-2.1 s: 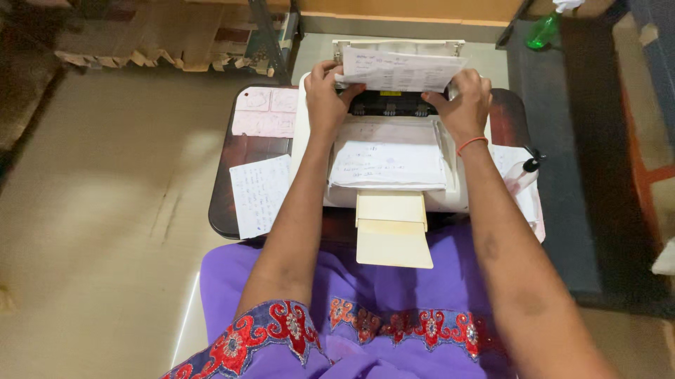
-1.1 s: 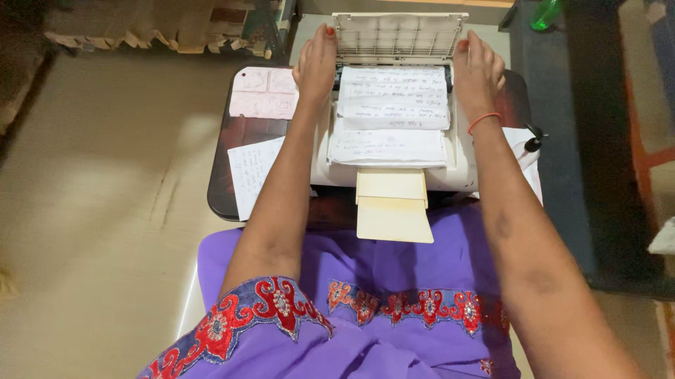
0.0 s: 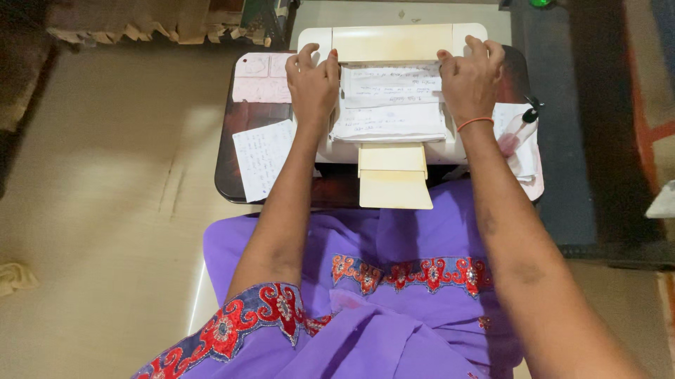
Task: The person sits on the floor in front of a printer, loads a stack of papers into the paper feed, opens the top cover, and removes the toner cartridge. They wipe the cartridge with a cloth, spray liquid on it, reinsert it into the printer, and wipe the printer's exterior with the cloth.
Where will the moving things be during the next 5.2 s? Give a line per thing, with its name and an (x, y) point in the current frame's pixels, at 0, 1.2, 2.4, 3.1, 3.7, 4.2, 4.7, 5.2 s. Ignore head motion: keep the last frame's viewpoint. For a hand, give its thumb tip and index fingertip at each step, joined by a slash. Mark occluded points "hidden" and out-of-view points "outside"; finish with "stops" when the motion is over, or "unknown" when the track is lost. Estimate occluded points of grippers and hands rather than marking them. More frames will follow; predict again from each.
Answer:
white sheet with dense handwriting: (391, 86) (397, 81) (392, 88) (392, 108) (398, 103) stops
white sheet with a few handwritten lines: (262, 158) (262, 158) (262, 158) (262, 158) (262, 158) (262, 158) (262, 158) (278, 157)
cream printer top cover: (392, 43) (394, 45) (394, 45) (394, 45) (386, 40) (389, 9) (397, 18) (397, 18)
left hand: (336, 57)/(338, 76) (351, 91)/(350, 81) (348, 110)/(349, 101) (354, 112)/(352, 114) (351, 64)/(344, 29) outside (294, 86)/(285, 74) (266, 153)/(252, 151)
right hand: (446, 58)/(451, 64) (438, 93)/(431, 81) (436, 109)/(434, 98) (432, 109)/(433, 111) (420, 71)/(429, 24) (436, 7)/outside (343, 81)/(353, 31) (272, 153)/(269, 138)

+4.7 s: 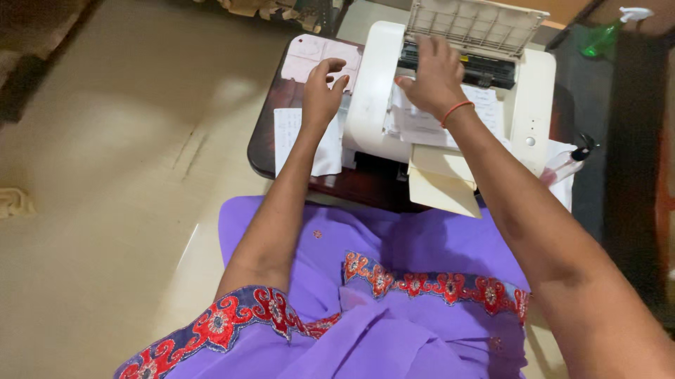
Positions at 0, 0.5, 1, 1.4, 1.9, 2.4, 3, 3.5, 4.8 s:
white sheet with a few handwritten lines: (298, 142) (310, 143) (316, 136) (324, 128) (303, 117) (277, 87) (360, 44) outside (485, 4)
left hand: (346, 76)/(341, 61) (295, 137)/(281, 131) (311, 146)/(285, 136) (318, 145)/(306, 138) (302, 122)/(300, 126) (283, 74)/(285, 88) (325, 35)/(320, 49) outside (420, 34)/(410, 20)
right hand: (397, 82)/(421, 34) (305, 138)/(304, 122) (317, 179)/(316, 155) (312, 178)/(315, 152) (305, 154)/(320, 151) (310, 81)/(319, 83) (388, 41)/(397, 35) (528, 2)/outside (496, 56)/(517, 49)

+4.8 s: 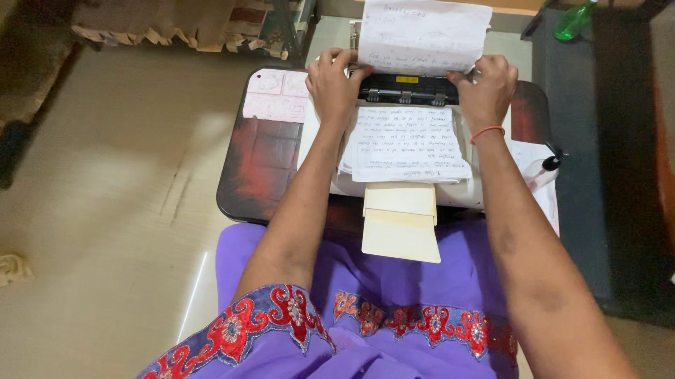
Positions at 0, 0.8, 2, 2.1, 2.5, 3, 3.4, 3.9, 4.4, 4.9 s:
white sheet with a few handwritten lines: (423, 37) (418, 50) (409, 85) (409, 86) (410, 83) (411, 85) (409, 106) (413, 110) (406, 106) (409, 111)
cream printer top cover: (416, 59) (416, 59) (416, 59) (416, 59) (416, 59) (413, 50) (414, 75) stops
left hand: (369, 71)/(356, 59) (365, 74)/(358, 65) (360, 100)/(334, 33) (361, 101)/(334, 34) (374, 103)/(335, 36) (356, 101)/(337, 34) (380, 111)/(366, 56) (364, 122)/(378, 84) (368, 120)/(373, 110) (367, 130)/(375, 119)
right hand: (450, 78)/(469, 69) (445, 82)/(457, 71) (435, 104)/(498, 42) (433, 103)/(497, 43) (428, 109)/(496, 44) (429, 107)/(494, 42) (430, 114)/(460, 71) (439, 122)/(440, 94) (445, 123)/(440, 115) (447, 132)/(445, 125)

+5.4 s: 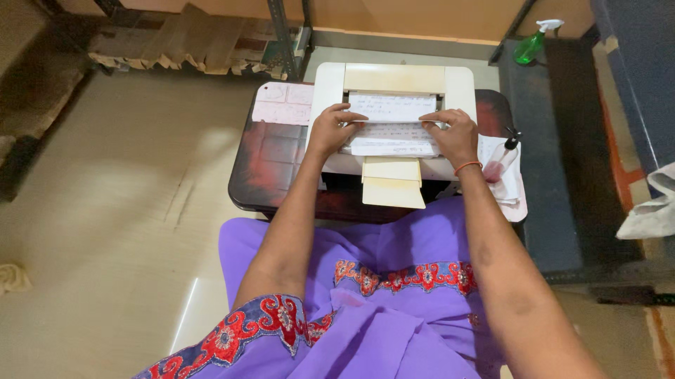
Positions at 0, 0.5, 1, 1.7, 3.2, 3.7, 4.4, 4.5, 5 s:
white sheet with a few handwritten lines: (392, 108) (392, 114) (395, 117) (393, 125) (392, 126) hidden hidden hidden hidden
stack of handwritten papers: (389, 136) (389, 136) (389, 136) (389, 136) (389, 136) (393, 123) (374, 117) (375, 113) (262, 157)
cream printer top cover: (394, 79) (394, 79) (394, 79) (394, 79) (391, 52) (401, 53) stops
left hand: (357, 128)/(364, 117) (359, 136)/(364, 125) (361, 140)/(364, 129) (360, 123)/(363, 128) (352, 59)/(344, 52) (369, 152)/(372, 133) (353, 130)/(340, 104) (337, 125)/(311, 106) (257, 166)/(242, 163)
right hand: (426, 125)/(424, 119) (427, 134)/(425, 126) (431, 137)/(429, 130) (442, 121)/(433, 132) unknown

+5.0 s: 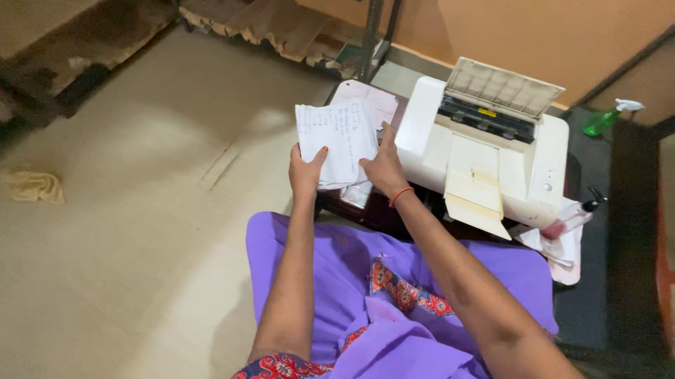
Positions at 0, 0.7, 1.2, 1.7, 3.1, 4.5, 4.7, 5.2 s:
stack of handwritten papers: (337, 143) (345, 160) (334, 155) stops
clear pump bottle of red liquid: (567, 220) (567, 220) (567, 220) (567, 220) (594, 180) (461, 131) (443, 128) (445, 128)
left hand: (327, 150)/(310, 143) (336, 179)/(324, 161) (361, 146)/(354, 127) (440, 140)/(447, 130) (450, 120)/(453, 108) (419, 106)/(417, 91) (420, 107)/(419, 92) (421, 108)/(422, 93)
right hand: (363, 160)/(386, 124) (351, 194)/(346, 175) (356, 182)/(360, 148) (486, 161)/(488, 148) (582, 173)/(649, 155) (445, 118)/(462, 70) (432, 115)/(443, 75) (432, 115)/(443, 75)

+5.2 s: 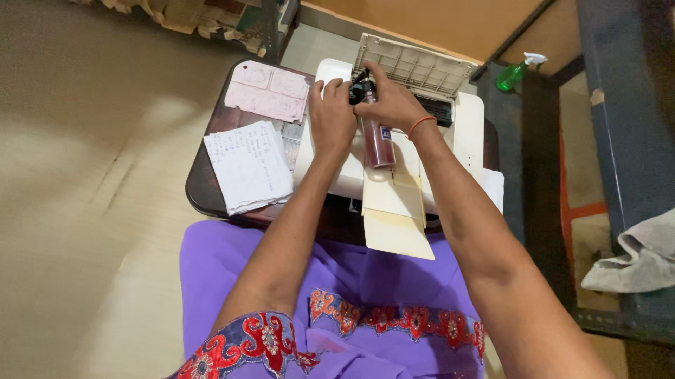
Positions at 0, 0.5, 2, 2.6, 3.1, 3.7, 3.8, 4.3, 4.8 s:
clear pump bottle of red liquid: (376, 126) (525, 163) (507, 189) (507, 189) (507, 189) (578, 179) (548, 169) (456, 145) (449, 132)
black inner printer roller flap: (430, 109) (430, 109) (411, 99) (410, 85) (408, 79) stops
left hand: (348, 103)/(346, 84) (359, 110)/(359, 95) (386, 107)/(387, 93) (385, 75)/(396, 68) (414, 120)/(423, 113) (437, 180)/(440, 164) (439, 168)/(439, 155) (448, 175)/(436, 147) (441, 161)/(427, 141)
right hand: (359, 112)/(367, 61) (514, 149)/(566, 118) (427, 116)/(435, 109) (445, 93)/(439, 87) (514, 163)/(563, 146) (559, 159)/(657, 135) (542, 141)/(629, 102) (459, 117)/(493, 82) (449, 108)/(480, 78)

